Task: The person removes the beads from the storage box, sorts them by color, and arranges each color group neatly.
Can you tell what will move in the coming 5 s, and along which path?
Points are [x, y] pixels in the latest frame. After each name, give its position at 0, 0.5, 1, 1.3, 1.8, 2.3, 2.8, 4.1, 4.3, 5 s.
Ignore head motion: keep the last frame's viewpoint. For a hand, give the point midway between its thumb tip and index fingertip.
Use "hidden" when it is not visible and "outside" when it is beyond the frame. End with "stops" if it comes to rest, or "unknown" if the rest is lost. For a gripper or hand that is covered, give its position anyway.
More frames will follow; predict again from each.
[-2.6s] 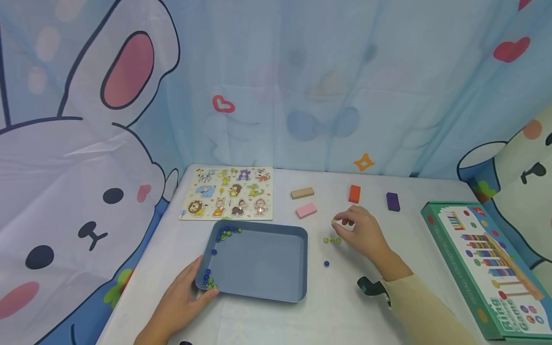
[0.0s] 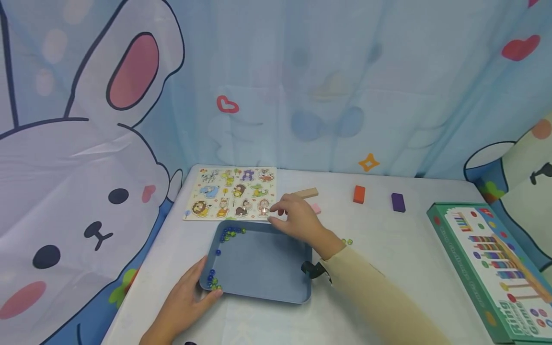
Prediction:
green glass bead: hidden hidden hidden hidden hidden [234, 233] [257, 223] [333, 222] [341, 226] [356, 241]
right hand: [278, 216] [244, 230] [235, 238] [234, 238] [234, 241] [241, 235] [266, 223] [342, 224] [351, 228] [366, 241]

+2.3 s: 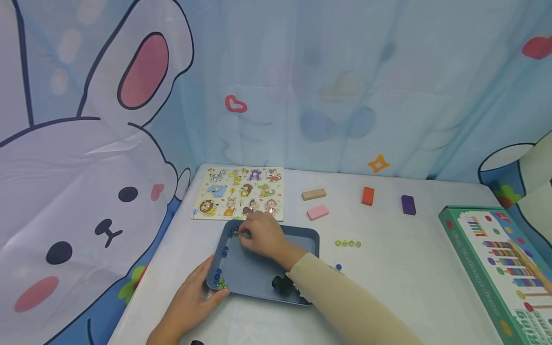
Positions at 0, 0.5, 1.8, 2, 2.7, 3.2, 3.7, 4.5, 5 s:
green glass bead: [241, 233] [264, 224] [342, 224] [350, 228] [364, 243] stops
right hand: [248, 235] [273, 223] [350, 226] [359, 230] [375, 244] [376, 244] [370, 228] [293, 218] [259, 228]

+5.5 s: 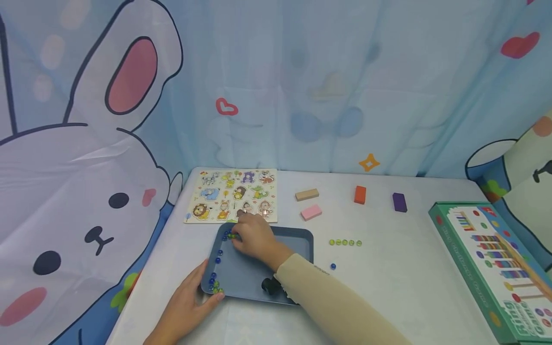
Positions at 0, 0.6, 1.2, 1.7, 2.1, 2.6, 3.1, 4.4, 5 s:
green glass bead: hidden hidden [236, 236] [251, 232] [265, 227] [290, 221] [327, 220] [368, 242] [367, 243]
right hand: [241, 238] [243, 239] [246, 239] [259, 233] [275, 228] [300, 222] [336, 221] [377, 244] [378, 242]

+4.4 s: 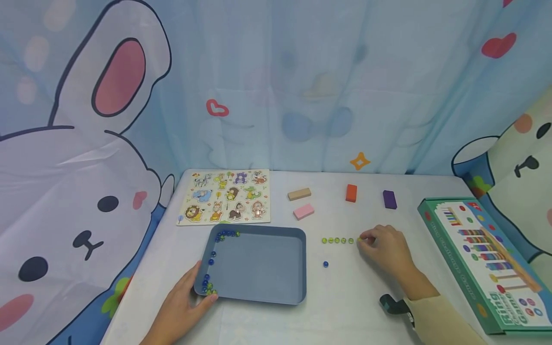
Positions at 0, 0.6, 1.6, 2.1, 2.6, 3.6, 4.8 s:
green glass bead: [218, 239] [218, 239] [218, 239] [218, 239] [218, 239] hidden [235, 231]
right hand: [368, 241] [369, 239] [319, 218] [274, 217] [237, 231] [231, 239] [244, 231]

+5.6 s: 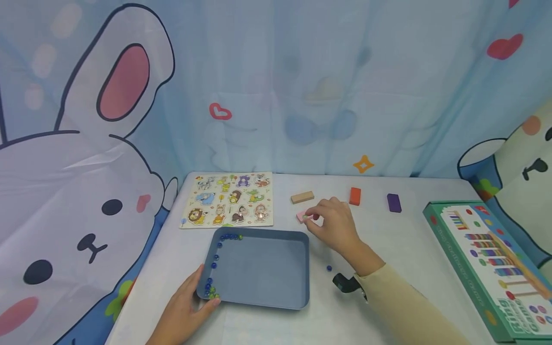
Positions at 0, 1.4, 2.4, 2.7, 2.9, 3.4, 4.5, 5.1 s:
green glass bead: [305, 218] [369, 242] stops
right hand: [313, 219] [379, 242] [386, 237] [375, 230] [358, 223] [301, 215] [229, 248] [226, 255]

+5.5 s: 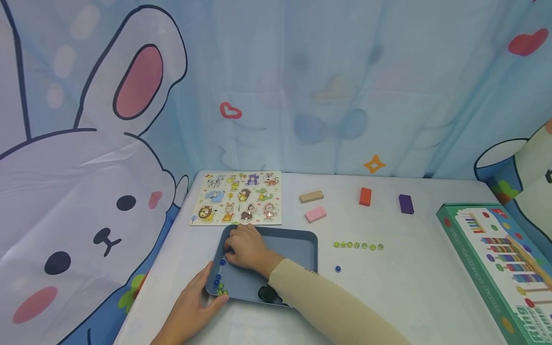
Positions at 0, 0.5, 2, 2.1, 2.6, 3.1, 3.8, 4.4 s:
blue glass bead: [226, 252] [230, 242] [324, 231] [331, 233] [346, 252] [348, 263] stops
right hand: [234, 253] [239, 243] [334, 233] [339, 236] [356, 255] [357, 265] [359, 262] [339, 241]

